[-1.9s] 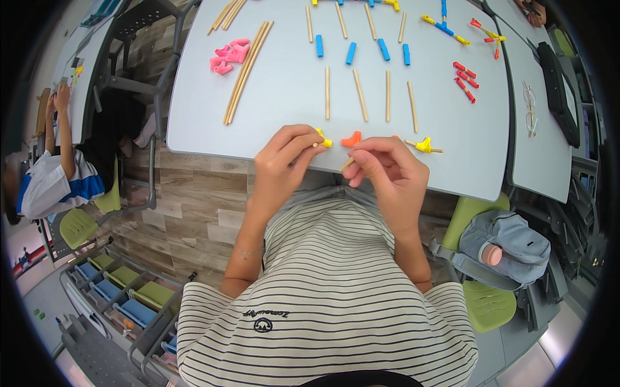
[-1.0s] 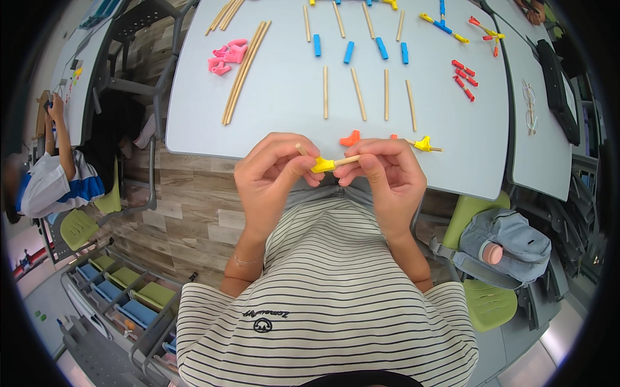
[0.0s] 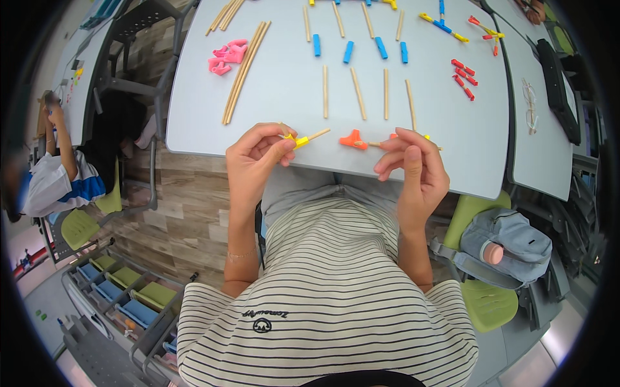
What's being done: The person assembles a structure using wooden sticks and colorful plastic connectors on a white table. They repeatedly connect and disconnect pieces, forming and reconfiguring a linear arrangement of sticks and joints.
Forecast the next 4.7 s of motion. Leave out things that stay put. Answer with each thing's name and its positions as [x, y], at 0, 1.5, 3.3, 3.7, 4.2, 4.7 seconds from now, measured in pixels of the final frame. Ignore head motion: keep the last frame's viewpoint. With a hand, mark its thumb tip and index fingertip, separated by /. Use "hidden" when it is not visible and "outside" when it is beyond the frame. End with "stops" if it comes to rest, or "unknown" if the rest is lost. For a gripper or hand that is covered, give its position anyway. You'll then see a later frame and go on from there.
yellow plastic connector: [296, 141] [313, 136] [312, 129] [313, 133] [314, 128] [312, 128]
very short wooden stick: [285, 136] [308, 125] [298, 124] [305, 125] stops
short wooden stick: [319, 134] [332, 142] [331, 124] [329, 139] [332, 131] [331, 137]
left hand: [290, 141]/[290, 133] [302, 131]/[311, 125] [302, 134]/[301, 127] [302, 136]/[304, 126] stops
right hand: [411, 147]/[397, 130] [410, 154]/[396, 142] [405, 153]/[392, 141] [387, 149]/[390, 138] [353, 154]/[366, 138] [359, 146]/[364, 133]

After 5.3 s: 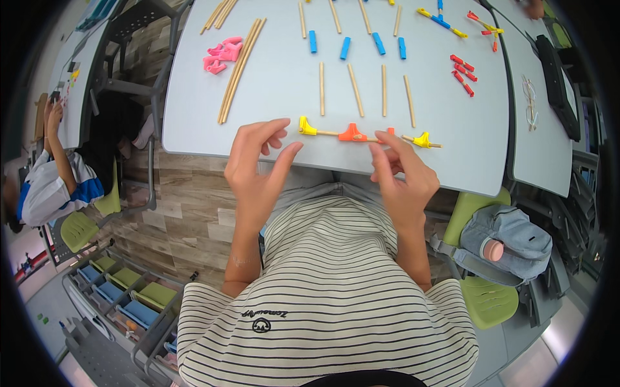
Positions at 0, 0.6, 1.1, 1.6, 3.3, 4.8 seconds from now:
orange plastic connector: [352, 134] [358, 137] [356, 158] [359, 139] [357, 139] [353, 130]
short wooden stick: [356, 137] [351, 128] [343, 134] [365, 152] [360, 142] hidden
left hand: [298, 147]/[288, 124] [346, 136]/[348, 127] [339, 137]/[345, 140] [354, 155]/[358, 143] [346, 148]/[348, 135] [297, 141]/[302, 126]
right hand: [372, 145]/[379, 133] [414, 156]/[413, 146] [414, 156]/[412, 145] [359, 173]/[367, 160] [402, 143]/[405, 140] [316, 157]/[321, 141]

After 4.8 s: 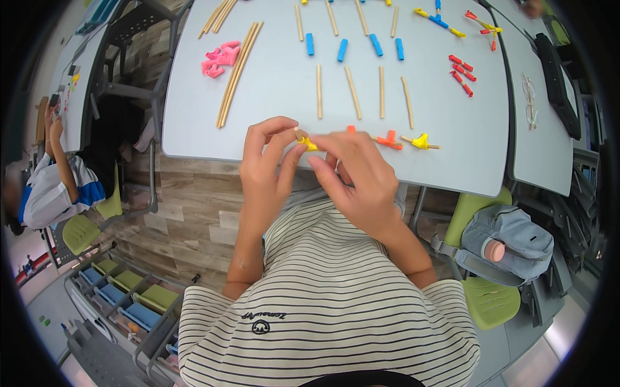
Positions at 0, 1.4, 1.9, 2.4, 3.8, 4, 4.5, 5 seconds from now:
yellow plastic connector: [307, 143] hidden [309, 140] [295, 159] [292, 141] [298, 138] [305, 136] [295, 132]
very short wooden stick: [298, 133] hidden [280, 110] stops
orange plastic connector: [351, 130] [351, 130] [351, 130] [351, 130] [351, 130] [351, 130] [349, 103] [382, 165]
short wooden stick: hidden hidden hidden [363, 105] [363, 105] [363, 105] [363, 101] [398, 181]
medium wooden stick: [354, 93] [354, 93] [354, 93] [354, 93] [354, 93] [354, 93] [354, 93] [373, 95]
left hand: [296, 144]/[300, 130] [292, 150]/[287, 131] [310, 149]/[305, 129] [294, 162]/[290, 150] [288, 148]/[288, 135] [296, 145]/[295, 130] [312, 139]/[315, 117] [365, 83]/[369, 81]
right hand: [314, 160]/[319, 144] [276, 102]/[288, 96] [319, 125]/[327, 115] [312, 174]/[310, 157] [328, 149]/[324, 140] [329, 143]/[329, 136] [355, 107]/[364, 97] [390, 177]/[396, 172]

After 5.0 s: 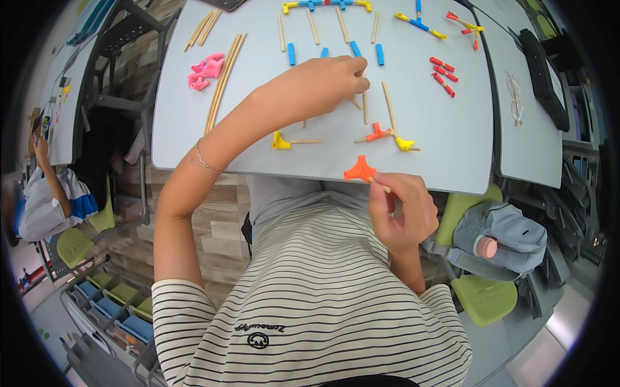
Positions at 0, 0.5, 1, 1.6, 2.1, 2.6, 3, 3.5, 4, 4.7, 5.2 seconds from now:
short wooden stick: [305, 141] [305, 141] [305, 141] [305, 141] [305, 141] [305, 141] [305, 142] [306, 142] [306, 143] [314, 158] [306, 156]
orange plastic connector: [360, 170] [387, 149] [403, 154] [353, 175] [346, 219] [337, 275] [342, 151] [341, 147] stops
short wooden stick: [381, 185] [409, 162] [429, 164] [369, 161] [374, 206] [460, 229] [415, 196] [369, 165] [336, 169] [329, 161] [322, 158]
medium wooden stick: [354, 102] [336, 112] [328, 97] stops
left hand: [346, 90]/[350, 88] [332, 101]/[336, 98] [368, 147]/[376, 130] [350, 186]/[347, 161] [353, 228]/[349, 219] [343, 276]/[345, 268] [346, 158]/[344, 149] [346, 157]/[333, 139] [302, 151]/[306, 140] [307, 164]/[308, 159] [305, 161]/[302, 154]
right hand: [372, 181]/[377, 176] [401, 156]/[408, 150] [423, 161]/[426, 153] [360, 163]/[360, 158] [353, 214]/[355, 213] [457, 251]/[467, 254] [400, 205]/[396, 188] [359, 170]/[362, 153] [331, 170]/[339, 163] [326, 171]/[335, 157] [318, 170]/[325, 146]

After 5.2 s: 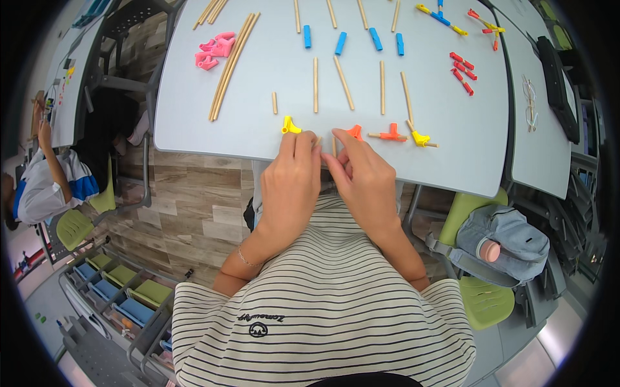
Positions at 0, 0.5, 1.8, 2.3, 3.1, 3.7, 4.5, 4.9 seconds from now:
orange connector with two sticks: [392, 134] [392, 134] [392, 134] [394, 136] [402, 174] [390, 195] [403, 206] [370, 207]
left hand: [315, 149]/[312, 141] [309, 163]/[307, 151] [340, 179]/[330, 158] [356, 144]/[360, 130] [376, 184]/[379, 172] [377, 192]/[375, 191] [386, 212]/[407, 185] [366, 179]/[384, 199]
right hand: [328, 159]/[338, 135] [322, 157]/[334, 139] [417, 152]/[427, 144] [401, 143]/[407, 138] [398, 172]/[406, 167] [377, 208]/[396, 187] [373, 230]/[404, 196] [426, 217]/[419, 186]

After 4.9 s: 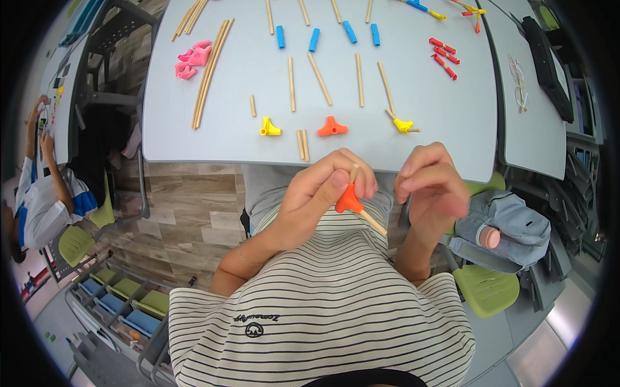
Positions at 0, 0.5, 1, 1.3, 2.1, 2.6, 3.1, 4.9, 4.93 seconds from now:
orange connector with two sticks: [350, 201] [363, 180] [358, 181] [346, 205] [360, 173] [347, 194] [336, 192] [261, 203] [261, 203]
left hand: [342, 173]/[364, 191] [362, 207]/[366, 177] [353, 186]/[353, 170] [344, 175]/[339, 201] [357, 189]/[353, 165] [342, 178]/[341, 177] [342, 197]/[337, 177] [295, 192]/[284, 187] [293, 191]/[281, 186]
right hand: [407, 207]/[400, 176] [384, 169]/[390, 173] [372, 163]/[368, 192] [361, 193]/[361, 209] [381, 157]/[374, 189] [363, 196]/[356, 210] [344, 184]/[336, 196] [315, 193]/[303, 172] [313, 193]/[301, 172]

